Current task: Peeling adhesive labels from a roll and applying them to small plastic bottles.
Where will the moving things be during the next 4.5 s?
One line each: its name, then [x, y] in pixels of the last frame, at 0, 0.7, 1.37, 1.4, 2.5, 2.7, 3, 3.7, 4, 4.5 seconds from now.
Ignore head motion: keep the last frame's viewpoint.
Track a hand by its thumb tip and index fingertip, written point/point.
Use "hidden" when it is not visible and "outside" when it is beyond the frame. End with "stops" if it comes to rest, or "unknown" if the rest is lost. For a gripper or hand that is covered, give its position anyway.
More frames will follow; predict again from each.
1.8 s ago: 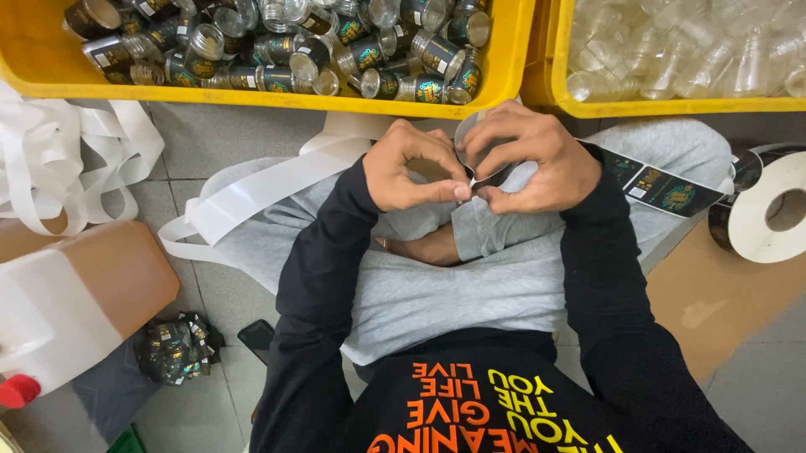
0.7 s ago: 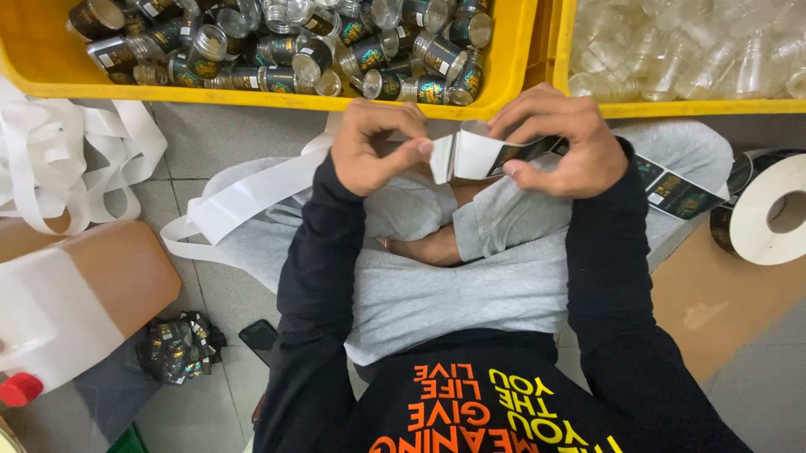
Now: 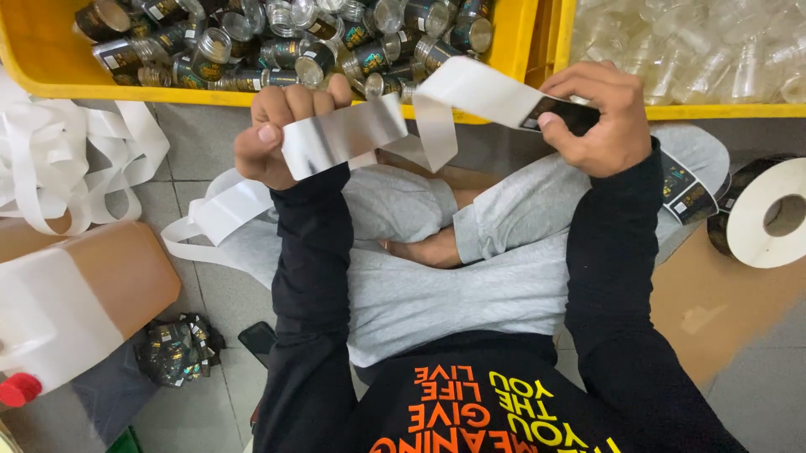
strip of black labels on white backing: [529, 108] [584, 97] stops
black adhesive label: [345, 136] [441, 162] [444, 143] [444, 143] [401, 109] [403, 110] [413, 107] [430, 122] [451, 124] [461, 131]
small clear plastic bottle: hidden hidden hidden hidden hidden [685, 3] [616, 21] [503, 80] [493, 107] [483, 117]
left hand: [271, 133]/[280, 137] [404, 155]/[416, 153] [464, 175]/[462, 118] [463, 174]/[462, 119] [414, 144]/[390, 71] [413, 142]/[391, 71] [429, 142]/[407, 70] [457, 148]/[421, 92] [464, 157]/[452, 108] [459, 149]/[463, 117]
right hand: [549, 120]/[546, 104] [465, 167]/[461, 126] [447, 171]/[458, 123] [444, 173]/[457, 123] [666, 8]/outside [672, 5]/outside [640, 30]/outside [519, 122]/[522, 26] [496, 161]/[500, 62] [484, 170]/[485, 83]

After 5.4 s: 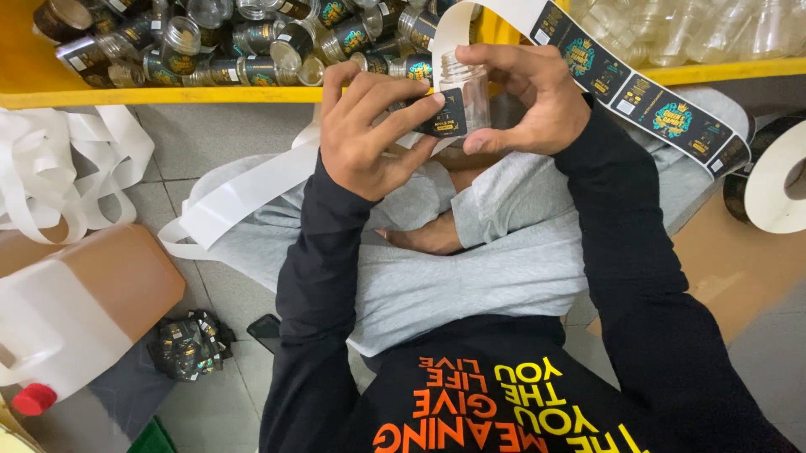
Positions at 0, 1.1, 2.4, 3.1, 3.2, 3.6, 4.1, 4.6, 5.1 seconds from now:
black adhesive label: [440, 115] [440, 116] [424, 126] [422, 128] [422, 128] [422, 135] [415, 146] [405, 157] [424, 152]
small clear plastic bottle: [463, 96] [462, 98] [465, 103] [467, 96] [467, 96] [467, 96] [475, 87] [478, 108] [464, 116]
left hand: [435, 129]/[440, 101] [435, 131]/[441, 102] [436, 143]/[439, 131] [426, 130]/[425, 103] [425, 130]/[420, 107] [426, 144]/[421, 138] [416, 161]/[411, 157] [418, 162]/[399, 125] [439, 159]/[426, 124]
right hand: [470, 153]/[462, 59] [470, 153]/[461, 64] [462, 152]/[449, 73] [464, 137]/[452, 82] [462, 135]/[452, 82] [460, 138]/[451, 69] [464, 130]/[464, 53] [484, 159]/[478, 76] [475, 169]/[458, 93]

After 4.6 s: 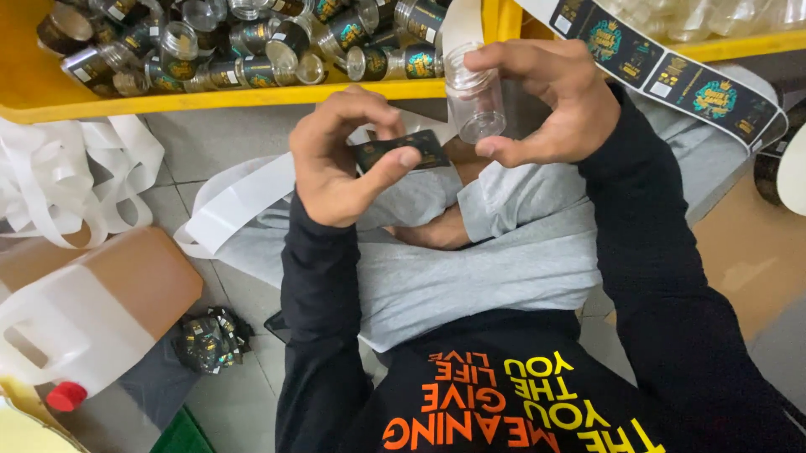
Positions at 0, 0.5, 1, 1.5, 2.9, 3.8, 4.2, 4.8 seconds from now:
black adhesive label: [398, 152] [418, 146] [419, 146] [419, 144] [417, 152] [430, 147] stops
small clear plastic bottle: [475, 96] [460, 104] [460, 108] [458, 108] [446, 132] [444, 133] [437, 131] [436, 131]
left hand: [412, 157]/[390, 120] [435, 152]/[418, 116] [438, 151]/[421, 115] [438, 147]/[422, 114] [463, 153]/[440, 97] [454, 163]/[437, 122] [458, 154]/[432, 115] [444, 154]/[430, 106]
right hand: [484, 148]/[472, 61] [476, 160]/[451, 81] [474, 166]/[451, 81] [472, 163]/[450, 87] [469, 171]/[429, 113] [474, 171]/[447, 106] [458, 190]/[438, 100] [473, 198]/[437, 84]

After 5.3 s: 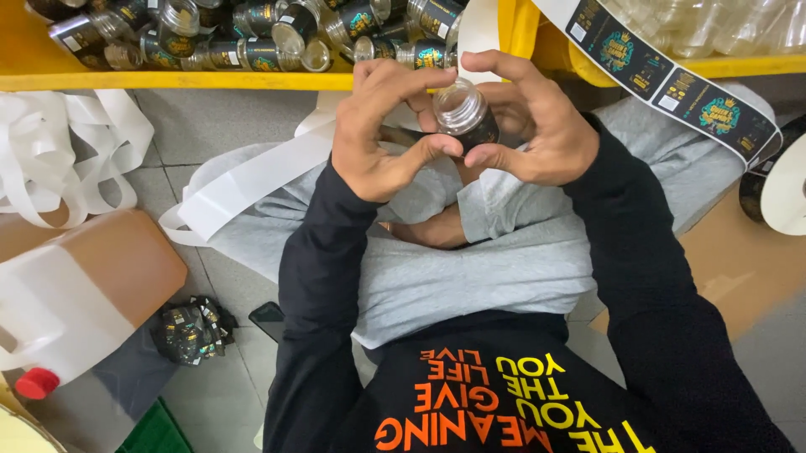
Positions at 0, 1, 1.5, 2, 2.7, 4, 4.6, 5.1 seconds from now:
black adhesive label: [463, 131] [450, 134] [461, 148] hidden hidden hidden hidden hidden
small clear plastic bottle: [465, 118] [472, 113] [474, 126] [475, 137] [483, 106] [461, 77] stops
left hand: [465, 151]/[455, 80] [468, 153]/[459, 95] [453, 142]/[433, 101] [459, 162]/[447, 129] [483, 149]/[479, 77] [448, 120]/[451, 55] [457, 110]/[450, 48] [461, 113]/[448, 50]
right hand: [477, 169]/[470, 62] [468, 147]/[463, 86] [483, 158]/[459, 99] [489, 158]/[449, 110] [480, 163]/[471, 55] [506, 76]/[515, 26] [460, 102]/[475, 43] [465, 103]/[478, 85]

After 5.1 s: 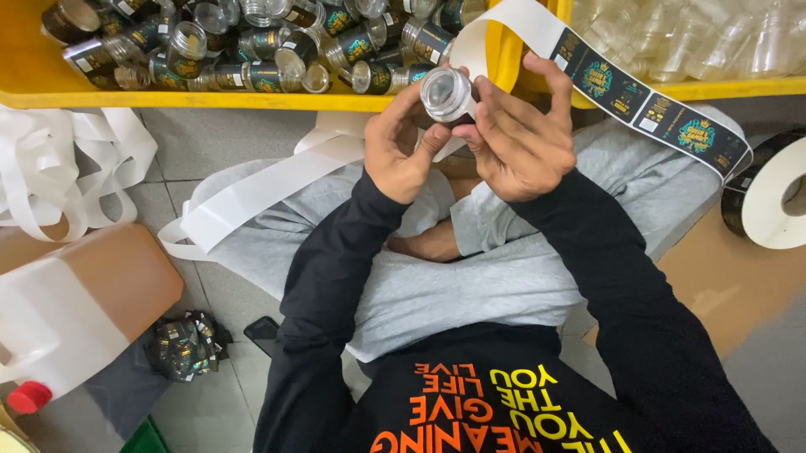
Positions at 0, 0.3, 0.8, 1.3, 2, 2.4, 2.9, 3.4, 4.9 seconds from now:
small clear plastic bottle: [448, 98] [459, 98] [461, 119] [463, 141] [461, 133] [450, 129] [450, 118] [464, 107] [456, 119]
left hand: [453, 133]/[440, 76] [461, 139]/[438, 86] [436, 136]/[441, 96] [448, 160]/[442, 132] [448, 156]/[443, 127] [431, 140]/[449, 110] [430, 126]/[439, 93] [448, 133]/[441, 77] [450, 159]/[450, 106]
right hand: [456, 124]/[468, 107] [456, 145]/[531, 29] [452, 142]/[454, 79] [472, 176]/[456, 125] [472, 154]/[457, 126] [519, 105]/[477, 93] [473, 134]/[467, 85] [452, 149]/[459, 81] [458, 142]/[456, 123]

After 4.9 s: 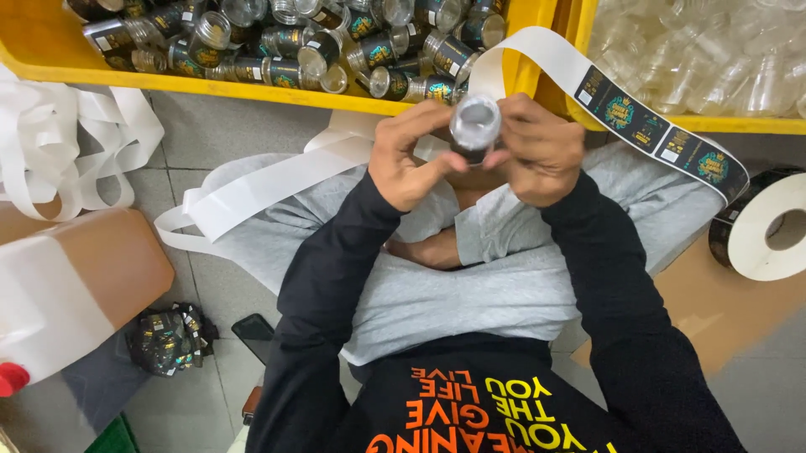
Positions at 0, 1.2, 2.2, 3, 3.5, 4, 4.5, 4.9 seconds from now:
strip of black labels on white backing: [622, 113] [622, 113] [622, 113] [602, 55] [575, 79] [555, 114] [479, 110] [489, 67]
left hand: [467, 168]/[470, 117] [484, 165]/[460, 122] [474, 176]/[464, 104] [469, 140]/[464, 116] [459, 130]/[476, 92] [393, 127]/[406, 119] [195, 109]/[160, 86] [248, 134]/[221, 120]
right hand: [475, 152]/[474, 134] [481, 172]/[480, 112] [535, 153]/[507, 121] [625, 70]/[610, 89] [584, 55]/[610, 36] [581, 57]/[593, 49] [579, 70]/[585, 59] [577, 71]/[587, 70]

